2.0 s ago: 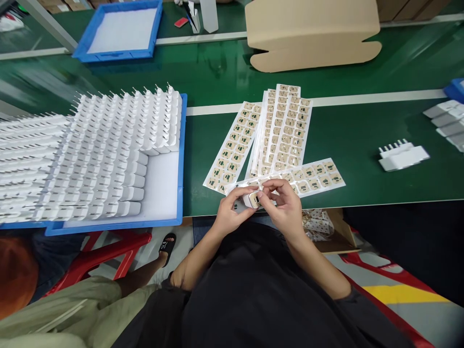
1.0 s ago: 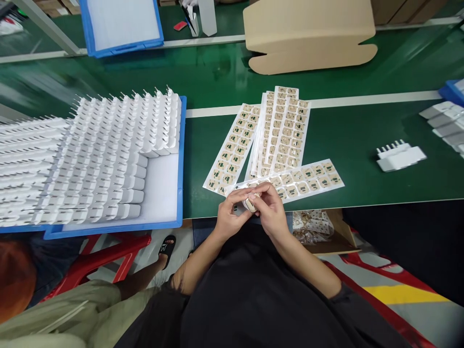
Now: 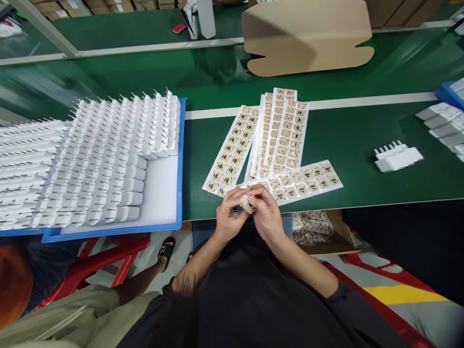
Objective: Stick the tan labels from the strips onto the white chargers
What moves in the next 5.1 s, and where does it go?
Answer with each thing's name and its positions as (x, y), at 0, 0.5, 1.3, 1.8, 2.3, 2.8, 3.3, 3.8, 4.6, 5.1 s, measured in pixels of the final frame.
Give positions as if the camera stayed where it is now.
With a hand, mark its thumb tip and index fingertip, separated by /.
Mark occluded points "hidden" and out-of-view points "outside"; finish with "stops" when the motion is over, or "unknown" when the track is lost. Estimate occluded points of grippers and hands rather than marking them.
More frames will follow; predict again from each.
white charger: (247, 204) (246, 204) (246, 197) (270, 204) (333, 185) (384, 168) (382, 164) stops
partly used strip of tan labels: (287, 185) (287, 185) (287, 185) (287, 185) (287, 185) (287, 185) (287, 185) (287, 185) (288, 194) (300, 193)
left hand: (249, 208)/(244, 201) (252, 209)/(241, 201) (251, 206)/(240, 192) (271, 209)/(280, 196) (276, 209)/(282, 183) (250, 200)/(251, 187) (246, 197)/(246, 185) (246, 197)/(248, 186) (244, 196)/(248, 186) (276, 198)/(275, 187)
right hand: (249, 198)/(248, 196) (252, 198)/(246, 194) (296, 212)/(297, 216) (314, 239)/(308, 227) (343, 195)/(347, 183) (389, 170)/(391, 166) (352, 174)/(350, 166) (251, 189)/(247, 185) (298, 194)/(291, 194) (290, 191)/(284, 191)

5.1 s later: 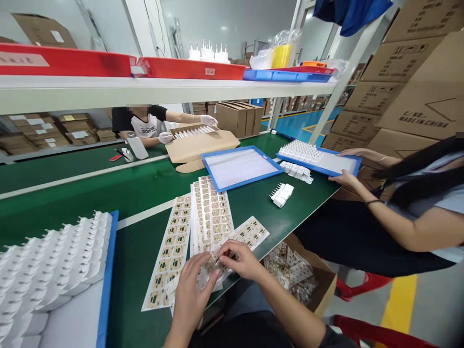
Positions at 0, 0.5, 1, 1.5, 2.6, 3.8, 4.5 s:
white charger: hidden hidden hidden hidden outside (190, 278) (183, 284)
partly used strip of tan labels: (226, 253) (225, 254) (223, 255) (217, 260) (226, 253) (216, 254) (216, 254)
tan label: hidden hidden hidden hidden hidden (197, 284) (181, 284)
left hand: (213, 269)/(211, 258) (214, 261)/(214, 262) (211, 262)/(212, 263) (195, 260)/(207, 257) outside (193, 289)/(188, 268) (191, 291)/(185, 272)
right hand: (219, 256)/(218, 258) (231, 241)/(225, 237) (234, 234)/(231, 233) (213, 253)/(209, 251) (216, 252)/(218, 250) (196, 278)/(199, 282) (183, 277)/(190, 273)

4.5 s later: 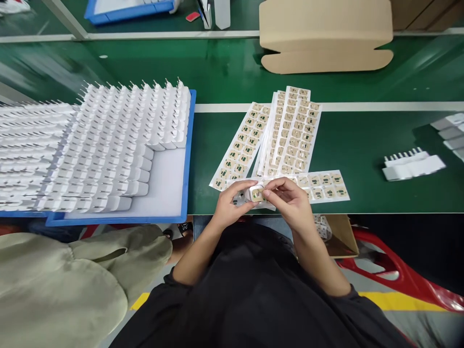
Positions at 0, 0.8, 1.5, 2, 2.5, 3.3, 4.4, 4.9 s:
tan label: (257, 194) (256, 194) (255, 193) (254, 193) (255, 192) (251, 196) (251, 196) (256, 235)
left hand: (257, 202)/(256, 184) (257, 202)/(255, 185) (257, 201)/(255, 185) (256, 201)/(255, 185) (254, 200)/(252, 187) (255, 201)/(249, 192) (257, 205)/(249, 191) (255, 201)/(244, 185)
right hand: (263, 191)/(266, 190) (262, 190)/(264, 190) (260, 189)/(262, 189) (259, 188)/(261, 190) (248, 199)/(255, 184) (253, 188)/(255, 188) (258, 189)/(255, 189) (263, 230)/(261, 232)

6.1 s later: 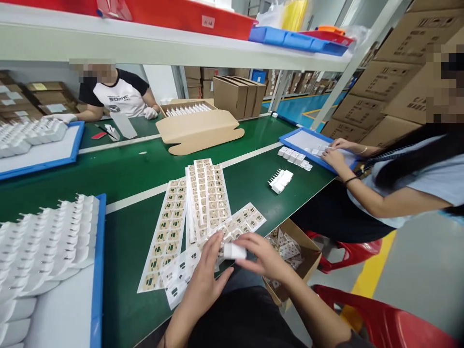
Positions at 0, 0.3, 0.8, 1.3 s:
white charger: (233, 251) (269, 197) (271, 186) (258, 196)
left hand: (224, 263)/(222, 236) (198, 262)/(200, 245) (191, 267)/(190, 251) (203, 281)/(197, 258)
right hand: (238, 255)/(234, 238) (269, 198)/(270, 193) (270, 185)/(275, 182) (206, 274)/(196, 267)

